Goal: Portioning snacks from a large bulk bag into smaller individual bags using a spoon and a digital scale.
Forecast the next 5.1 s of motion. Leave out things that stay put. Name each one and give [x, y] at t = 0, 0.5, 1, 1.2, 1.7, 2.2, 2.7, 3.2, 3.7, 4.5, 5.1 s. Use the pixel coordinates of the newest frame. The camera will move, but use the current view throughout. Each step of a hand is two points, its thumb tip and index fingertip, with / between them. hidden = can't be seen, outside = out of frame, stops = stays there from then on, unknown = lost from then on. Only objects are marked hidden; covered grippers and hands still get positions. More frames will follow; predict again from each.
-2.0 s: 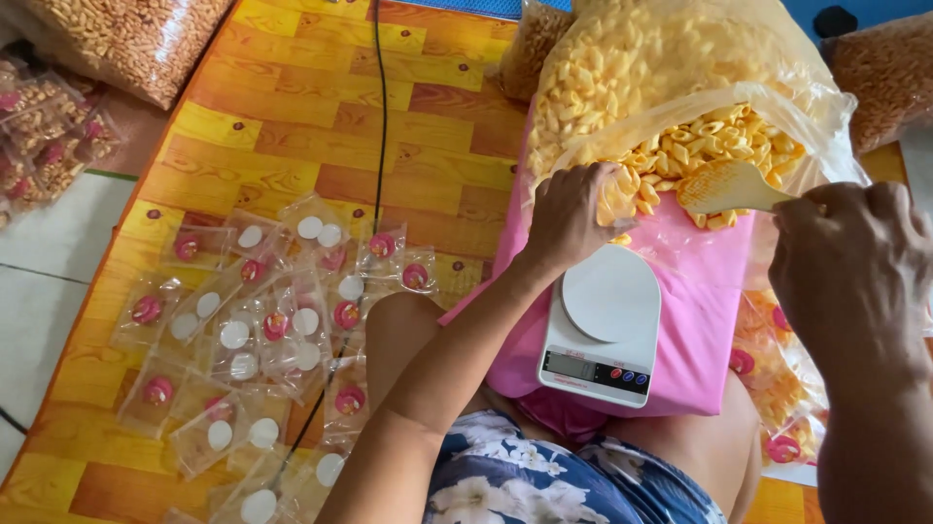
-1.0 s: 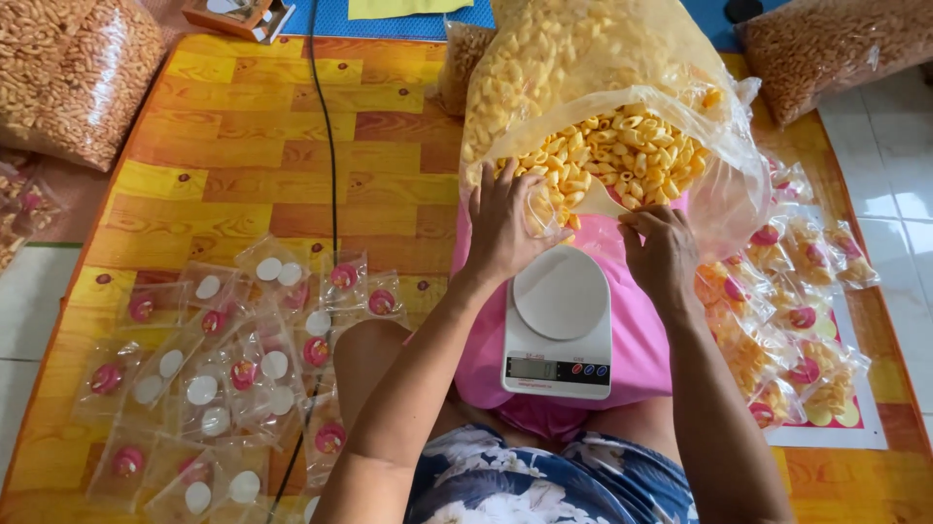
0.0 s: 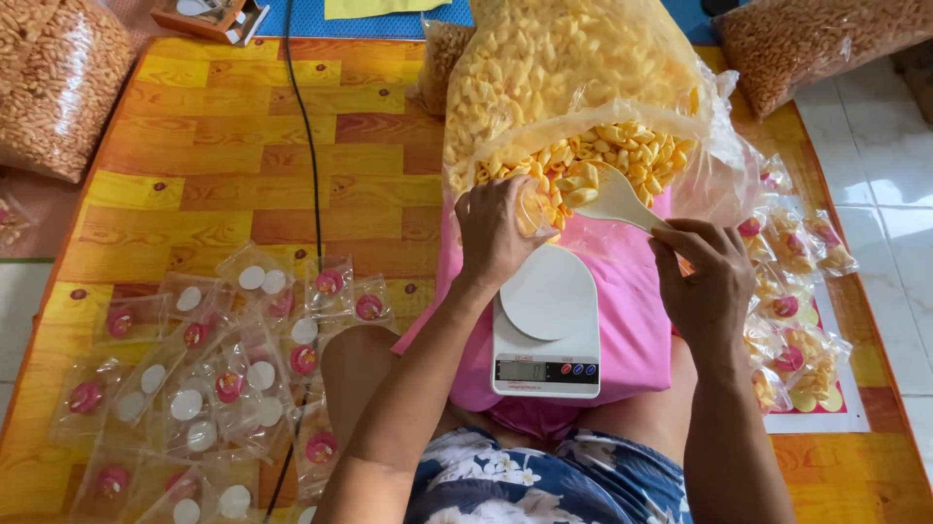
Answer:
cream plastic spoon: [615, 201] [591, 185] [605, 219] [588, 218] [611, 209] [602, 192] [592, 205] [612, 206] [583, 200] [577, 209] [612, 204]
small clear plastic bag: [535, 210] [543, 200] [516, 200] [518, 208] [528, 212] [528, 206] [530, 212] [533, 208] [534, 205] [521, 206] [529, 204]
left hand: [557, 234]/[531, 175] [573, 230]/[530, 155] [544, 219]/[510, 161] [543, 233]/[517, 173] [546, 240]/[524, 176] [555, 233]/[522, 169] [559, 242]/[526, 174] [559, 239]/[529, 174] [561, 236]/[529, 169] [554, 231]/[519, 165] [553, 233]/[523, 168]
right hand: [653, 238]/[654, 228] [634, 221]/[626, 224] [637, 250]/[636, 245] [611, 248]/[613, 241] [644, 246]/[647, 237] [643, 233]/[638, 241] [608, 232]/[610, 227] [645, 246]/[650, 238] [626, 245]/[619, 251] [600, 241]/[603, 236] [646, 243]/[653, 235]

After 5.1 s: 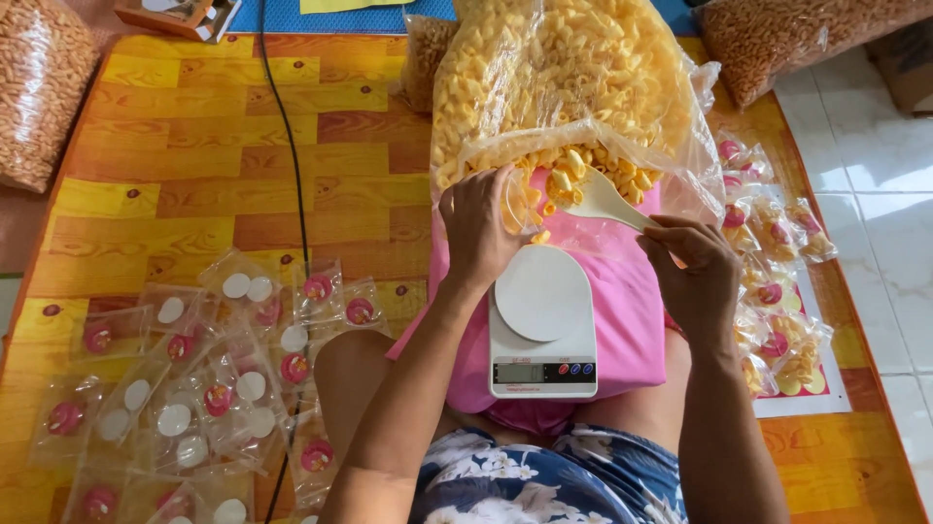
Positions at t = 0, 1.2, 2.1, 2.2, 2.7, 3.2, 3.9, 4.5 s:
cream plastic spoon: [604, 201] [606, 215] [609, 197] [612, 192] [601, 168] [619, 199] [579, 224] [595, 215]
small clear plastic bag: [519, 202] [499, 205] [523, 205] [524, 203] [524, 190] [515, 196] [490, 194] [500, 198]
left hand: [544, 231]/[512, 165] [538, 223]/[503, 168] [545, 232]/[524, 163] [545, 231]/[524, 164] [569, 217]/[522, 145] [564, 232]/[525, 151] [543, 218]/[501, 149] [541, 223]/[507, 152]
right hand: [639, 240]/[646, 232] [639, 241]/[637, 240] [648, 234]/[657, 230] [651, 228]/[658, 226] [650, 217]/[646, 227] [655, 233]/[656, 237] [611, 248]/[614, 245] [625, 246]/[630, 240]

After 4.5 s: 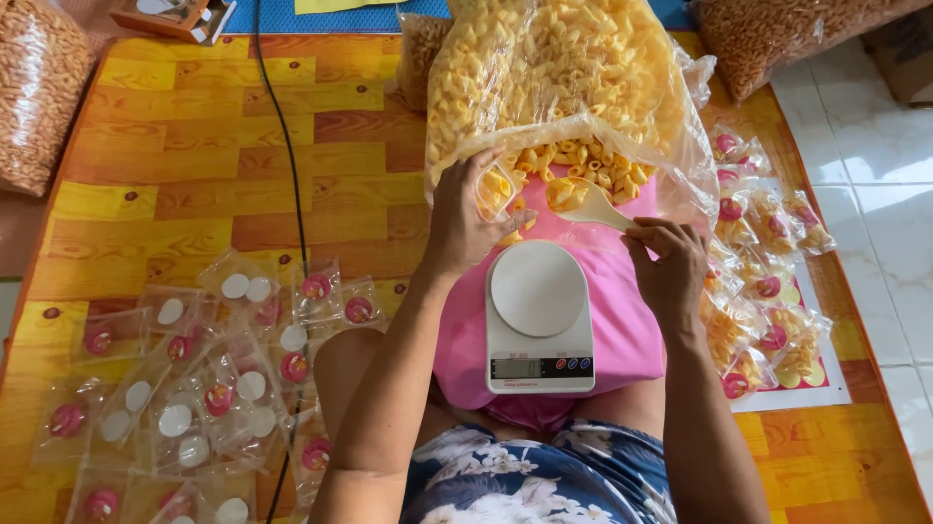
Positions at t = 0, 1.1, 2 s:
cream plastic spoon: [592, 207] [609, 195] [582, 169]
small clear plastic bag: [497, 191] [528, 197] [529, 182]
left hand: [538, 215]/[503, 144] [557, 226]/[528, 153] [566, 215]/[532, 151]
right hand: [622, 237]/[627, 231] [671, 228]/[677, 215] [625, 207]/[618, 199]

